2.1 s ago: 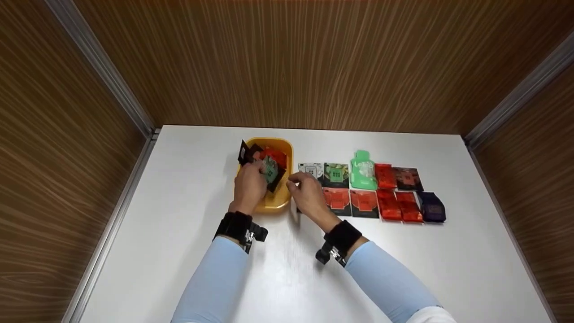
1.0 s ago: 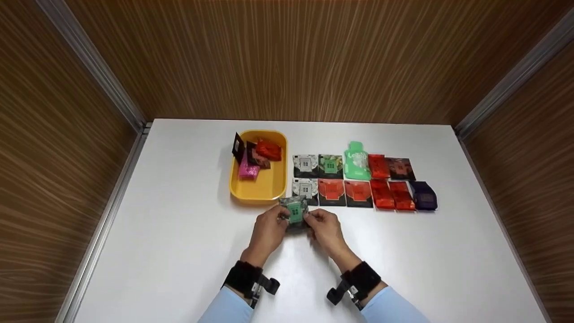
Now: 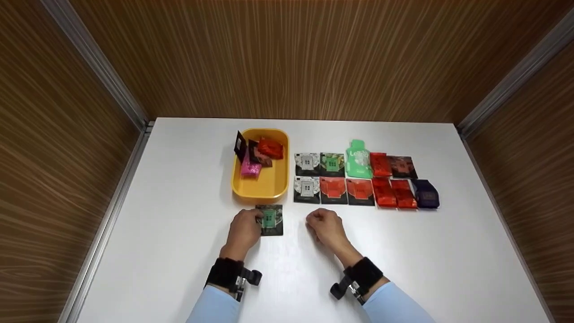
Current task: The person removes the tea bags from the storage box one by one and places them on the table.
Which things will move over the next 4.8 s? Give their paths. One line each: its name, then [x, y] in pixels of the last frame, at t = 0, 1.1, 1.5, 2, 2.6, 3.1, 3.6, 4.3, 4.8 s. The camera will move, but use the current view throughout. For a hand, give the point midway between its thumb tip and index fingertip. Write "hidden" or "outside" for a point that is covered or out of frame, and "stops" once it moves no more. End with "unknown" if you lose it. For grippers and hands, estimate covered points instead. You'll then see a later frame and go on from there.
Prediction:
red and black tea bag: [260, 155] [260, 155] [260, 155] [264, 152] [261, 150] [264, 137] [284, 158] [302, 201] [303, 224]
left hand: [264, 218] [259, 175] [263, 156] [260, 153] [262, 155] [261, 140] [273, 150] [297, 188] [296, 214]
right hand: [313, 216] [311, 192] [300, 174] [291, 170] [291, 171] [298, 167] [299, 167] [319, 191] [319, 211]

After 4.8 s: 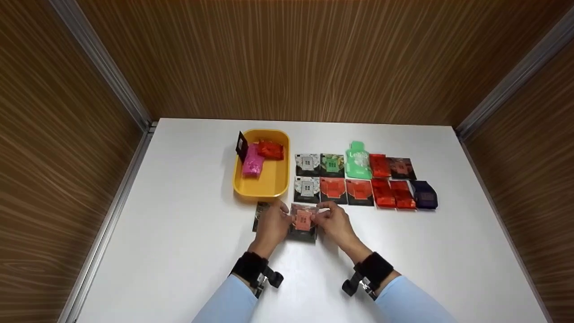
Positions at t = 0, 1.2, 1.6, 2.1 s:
left hand: [296, 213] [307, 224] [305, 211] [275, 170]
right hand: [319, 210] [316, 206] [319, 199] [309, 180]

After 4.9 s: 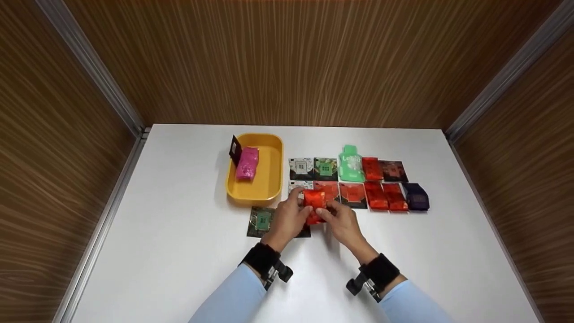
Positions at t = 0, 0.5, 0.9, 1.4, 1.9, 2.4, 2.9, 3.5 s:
shiny red foil tea packet: [314, 205] [321, 222] [319, 221] stops
pink foil tea packet: [247, 163] [247, 163] [247, 163] [247, 163] [247, 163] [249, 156] [251, 154] [281, 151]
left hand: [312, 195] [312, 229] [312, 226] [311, 221] [281, 182] [256, 165] [255, 160] [271, 156]
right hand: [324, 207] [331, 223] [330, 221] [333, 212] [310, 188] [284, 176] [285, 177] [310, 151]

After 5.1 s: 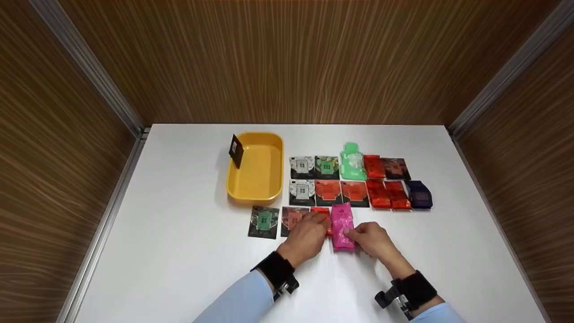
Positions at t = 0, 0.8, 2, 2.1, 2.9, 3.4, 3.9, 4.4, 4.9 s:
red and black tea bag: [236, 151] [236, 151] [234, 139] [234, 138] [250, 154] [277, 163] [293, 174] [299, 174] [306, 186]
left hand: [332, 225] [330, 220] [256, 149] [248, 144] [243, 149] [273, 156] [288, 171] [292, 177] [298, 177]
right hand: [354, 233] [355, 212] [294, 178] [293, 178] [294, 180] [301, 165] [309, 166] [312, 176] [315, 179]

